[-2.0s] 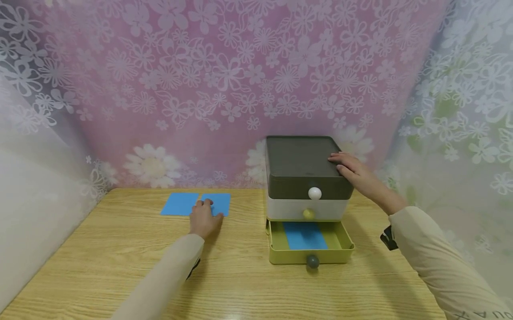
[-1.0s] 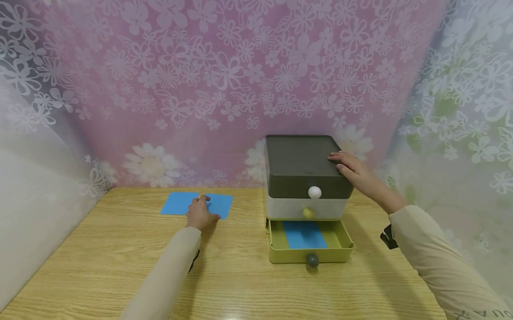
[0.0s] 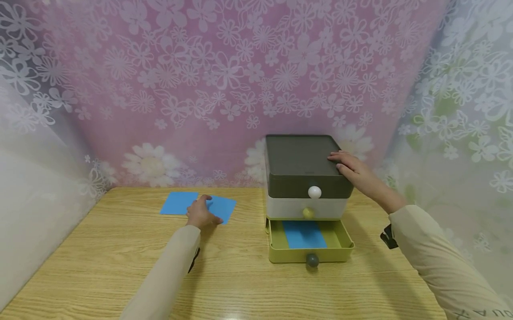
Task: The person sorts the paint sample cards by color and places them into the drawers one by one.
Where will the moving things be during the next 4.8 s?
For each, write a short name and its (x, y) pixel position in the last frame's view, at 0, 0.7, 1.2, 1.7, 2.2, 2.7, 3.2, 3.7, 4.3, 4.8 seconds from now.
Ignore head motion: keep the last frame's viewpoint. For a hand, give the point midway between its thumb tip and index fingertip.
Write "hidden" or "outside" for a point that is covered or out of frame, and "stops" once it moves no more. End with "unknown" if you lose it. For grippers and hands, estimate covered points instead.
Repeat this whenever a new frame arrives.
blue paint sample card: (220, 208) (220, 207) (223, 207) (234, 219) (271, 241) (301, 239) (307, 235) stops
left hand: (222, 208) (224, 211) (224, 207) (233, 217) (267, 236) (295, 236) (302, 233) (304, 233) (304, 232) (288, 224)

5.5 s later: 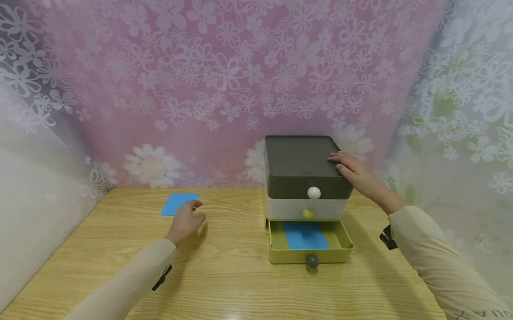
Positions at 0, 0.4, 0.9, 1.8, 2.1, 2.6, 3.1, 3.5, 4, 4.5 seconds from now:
blue paint sample card: (178, 204) (178, 204) (183, 204) (185, 207) (185, 207) (185, 210) (181, 210) (195, 210) (241, 233) (283, 245)
left hand: (211, 209) (189, 204) (185, 207) (184, 209) (185, 210) (183, 211) (185, 211) (197, 212) (239, 230) (278, 240)

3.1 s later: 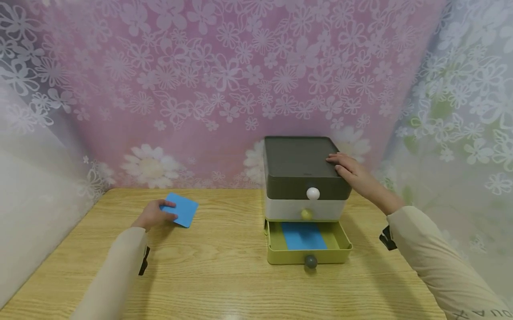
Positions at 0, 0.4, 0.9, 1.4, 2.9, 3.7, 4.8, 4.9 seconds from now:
blue paint sample card: (180, 210) (195, 211) (240, 233) (282, 245) (305, 237) stops
left hand: (184, 211) (196, 212) (238, 231) (277, 240) (304, 235) (303, 232) (320, 265) (320, 263)

